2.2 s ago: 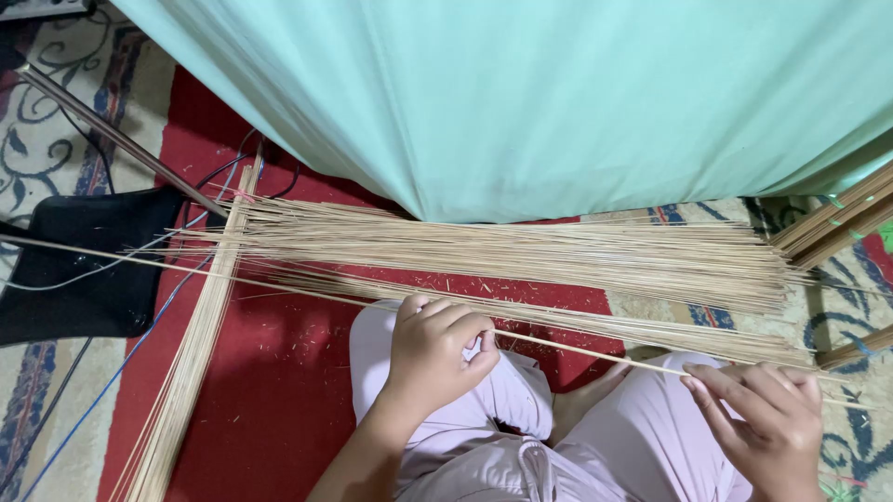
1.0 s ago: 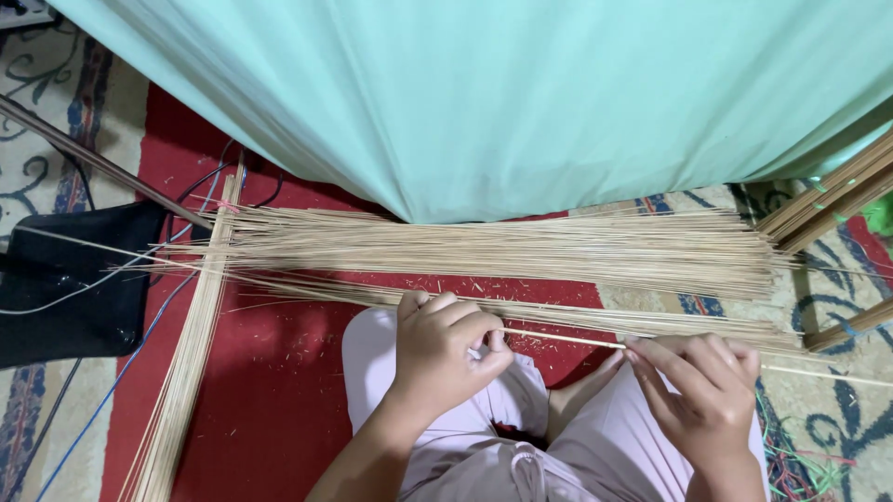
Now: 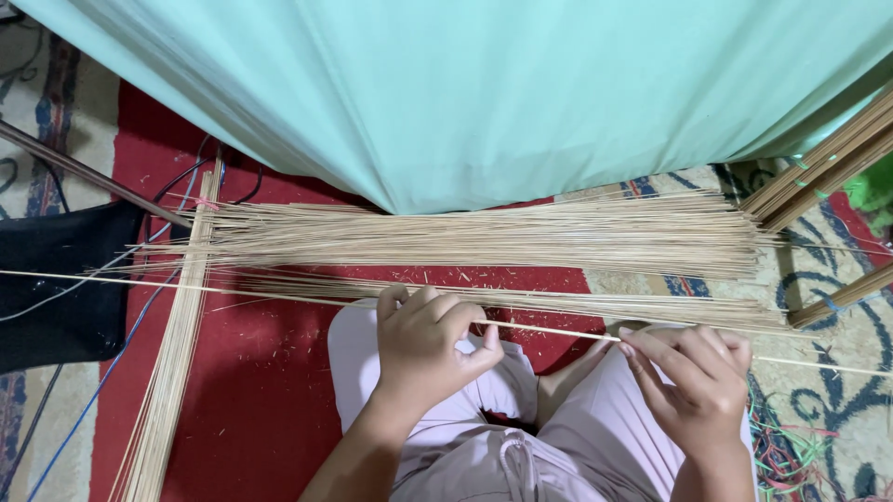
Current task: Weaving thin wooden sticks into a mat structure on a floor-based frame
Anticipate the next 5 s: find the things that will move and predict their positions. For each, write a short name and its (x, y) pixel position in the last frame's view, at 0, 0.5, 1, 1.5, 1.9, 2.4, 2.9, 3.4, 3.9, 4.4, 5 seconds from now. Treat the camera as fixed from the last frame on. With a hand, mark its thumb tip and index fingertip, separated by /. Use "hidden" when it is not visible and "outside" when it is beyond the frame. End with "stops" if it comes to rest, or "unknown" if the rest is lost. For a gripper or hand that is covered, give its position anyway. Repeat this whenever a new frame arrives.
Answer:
long thin wooden stick: (500, 323) (499, 318) (493, 314) (493, 313) (483, 316) (473, 307) (480, 293) (479, 294) (481, 296) (483, 317) (507, 308)
left hand: (486, 323)/(475, 327) (467, 318)/(466, 330) (455, 318)/(464, 326) (459, 314)/(475, 321) (452, 313)/(451, 320) (443, 308)/(441, 324) (442, 295)/(450, 300) (442, 298)/(462, 295) (470, 288)/(457, 283) (472, 322)/(464, 317) (503, 310)/(488, 311)
right hand: (626, 342)/(624, 336) (628, 339)/(624, 333) (624, 332)/(624, 328) (627, 330)/(623, 330) (635, 340)/(635, 336) (629, 323)/(628, 321) (619, 310)/(616, 306) (617, 310)/(614, 312) (615, 314)/(615, 314) (662, 331)/(658, 326) (592, 327)/(587, 313)

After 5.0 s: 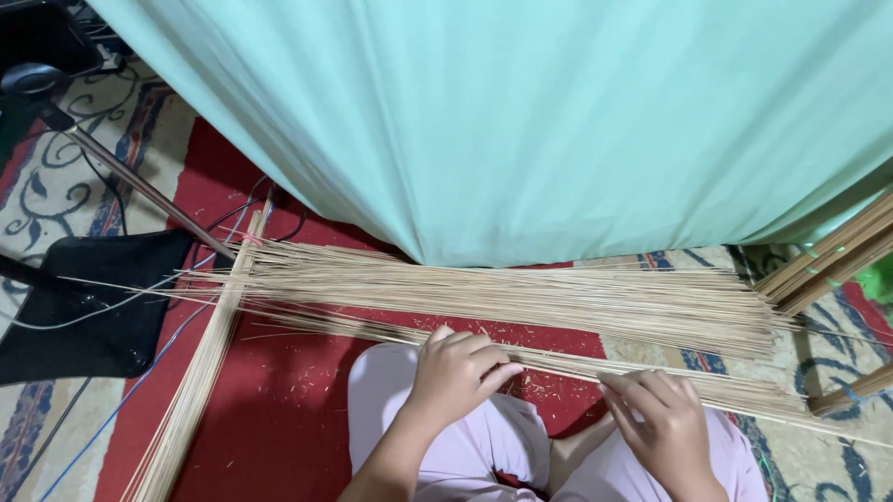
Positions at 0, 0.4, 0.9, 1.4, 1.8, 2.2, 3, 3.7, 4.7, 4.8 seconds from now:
long thin wooden stick: (523, 364) (512, 334) (519, 347) (516, 357) (516, 358) (517, 360) (510, 361) (505, 374) (514, 405) (520, 396)
left hand: (519, 366)/(505, 365) (496, 328)/(489, 340) (515, 342)/(504, 343) (486, 353)/(503, 354) (485, 355)/(503, 358) (484, 358)/(502, 360) (431, 346)/(432, 354) (454, 369)/(461, 367) (512, 433)/(508, 376) (506, 403)/(519, 384)
right hand: (604, 391)/(599, 377) (626, 364)/(625, 354) (625, 377)/(623, 369) (621, 381)/(620, 374) (620, 383)/(618, 376) (619, 386)/(617, 377) (739, 413)/(739, 405) (681, 435)/(661, 409) (519, 417)/(509, 399) (529, 409)/(521, 395)

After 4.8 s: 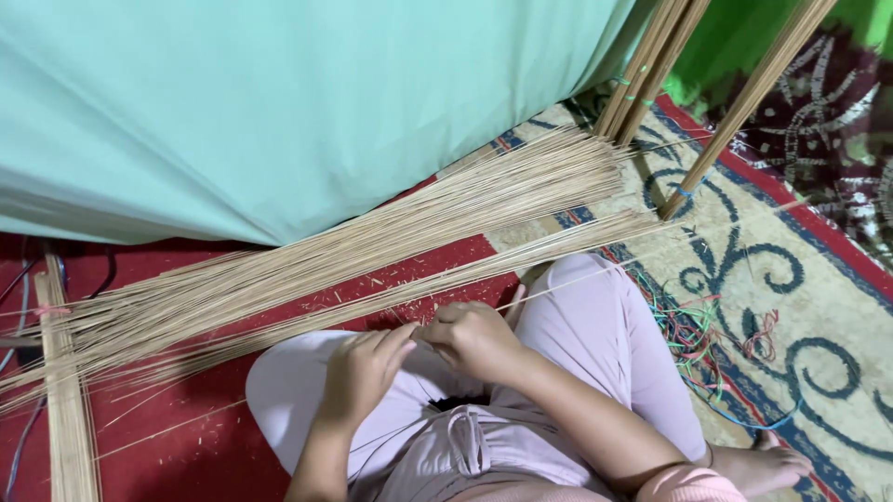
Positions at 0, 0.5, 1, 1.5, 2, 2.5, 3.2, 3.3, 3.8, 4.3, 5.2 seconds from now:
long thin wooden stick: (419, 336) (429, 279) hidden hidden hidden hidden hidden hidden hidden hidden hidden
long thin wooden stick: hidden hidden hidden hidden hidden hidden (391, 214) (390, 211) (400, 282) (314, 333) (209, 391)
left hand: (410, 349)/(414, 326) (343, 309)/(340, 313) (374, 321)/(363, 301) (388, 300)/(371, 303) (375, 272)/(370, 269) (368, 222)/(369, 214) (380, 223)/(378, 219) (378, 221)/(377, 220) (396, 300)/(396, 284) (380, 322)/(372, 313) (359, 345)/(334, 353)
right hand: (431, 344)/(418, 336) (529, 257)/(524, 253) (531, 259)/(532, 247) (511, 271)/(512, 254) (480, 238)/(477, 229) (469, 209)/(469, 201) (448, 200)/(447, 197) (447, 198)/(449, 198) (413, 274)/(412, 269) (457, 287)/(448, 276) (511, 292)/(502, 281)

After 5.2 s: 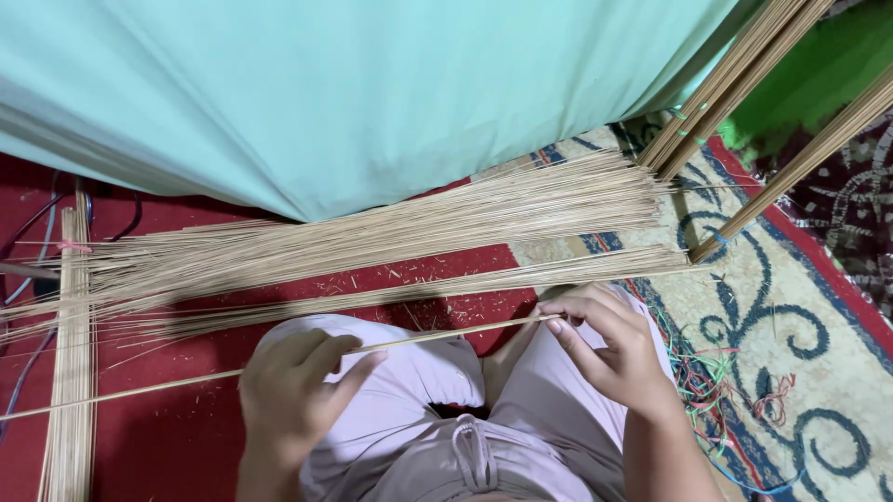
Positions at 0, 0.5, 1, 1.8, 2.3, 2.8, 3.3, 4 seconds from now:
left hand: (384, 349)/(356, 352) (415, 341)/(391, 345) (412, 339)/(390, 342) (417, 346)/(378, 369) (431, 345)/(393, 356) (423, 353)/(384, 362) (428, 357)/(383, 371) (432, 361)/(383, 377)
right hand: (551, 324)/(542, 311) (552, 334)/(551, 318) (550, 327)/(541, 319) (535, 332)/(531, 317) (525, 339)/(532, 332) (543, 358)/(551, 351) (538, 355)/(530, 354) (545, 363)/(559, 355)

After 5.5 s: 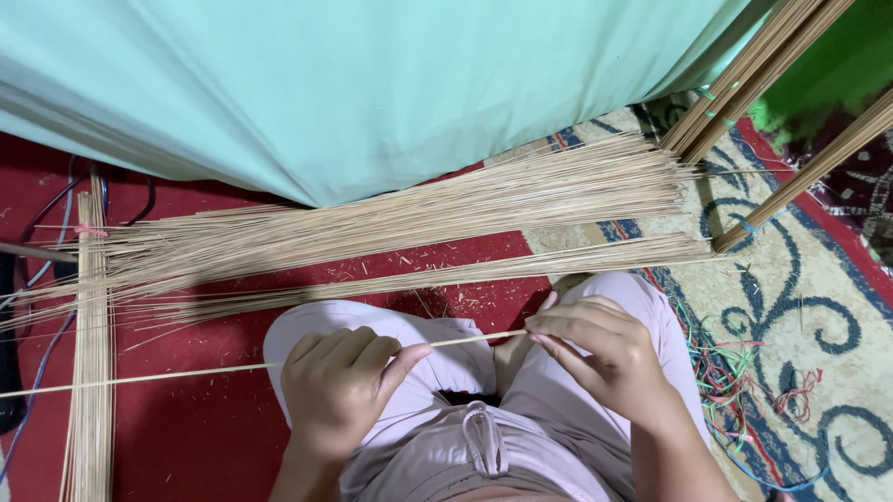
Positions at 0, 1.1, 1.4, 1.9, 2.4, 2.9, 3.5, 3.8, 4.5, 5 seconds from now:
long thin wooden stick: (234, 368) (228, 366) (217, 371) (205, 385) (156, 402) (146, 391) (145, 377) (146, 381) (148, 390) (172, 366)
left hand: (428, 345)/(381, 370) (430, 340)/(383, 365) (426, 335)/(377, 365) (415, 338)/(370, 367) (483, 353)/(472, 351) (460, 351)/(451, 348) (449, 356)/(454, 358) (449, 353)/(450, 359) (446, 352)/(447, 372) (469, 342)/(468, 340)
right hand: (538, 342)/(531, 331) (533, 329)/(540, 324) (537, 326)/(546, 324) (528, 327)/(533, 312) (521, 346)/(511, 332) (531, 342)/(515, 331) (526, 346)/(511, 334) (525, 350)/(506, 340) (529, 353)/(506, 345) (527, 348)/(508, 337)

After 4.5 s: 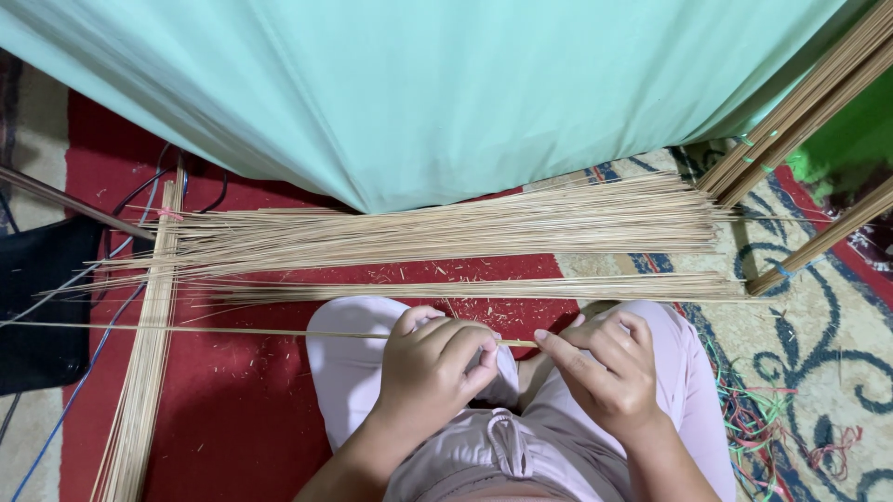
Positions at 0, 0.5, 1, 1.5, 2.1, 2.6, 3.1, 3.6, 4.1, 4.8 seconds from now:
long thin wooden stick: (237, 330) (259, 313) (260, 286) (253, 277) (248, 305) (246, 299) (244, 318) (249, 310) (251, 315) (249, 334)
left hand: (484, 339)/(485, 355) (506, 332)/(505, 331) (505, 334)/(512, 337) (501, 334)/(501, 336) (500, 330)/(501, 327) (495, 333)/(500, 343) (503, 346)/(503, 354) (520, 340)/(508, 328) (526, 341)/(516, 339) (526, 343)/(506, 352)
right hand: (561, 346)/(541, 336) (560, 341)/(543, 329) (568, 343)/(550, 335) (562, 347)/(543, 333) (569, 347)/(554, 335) (558, 348)/(553, 337) (558, 355)/(552, 346) (561, 350)/(558, 345) (553, 356)/(548, 353) (546, 361)/(542, 355)

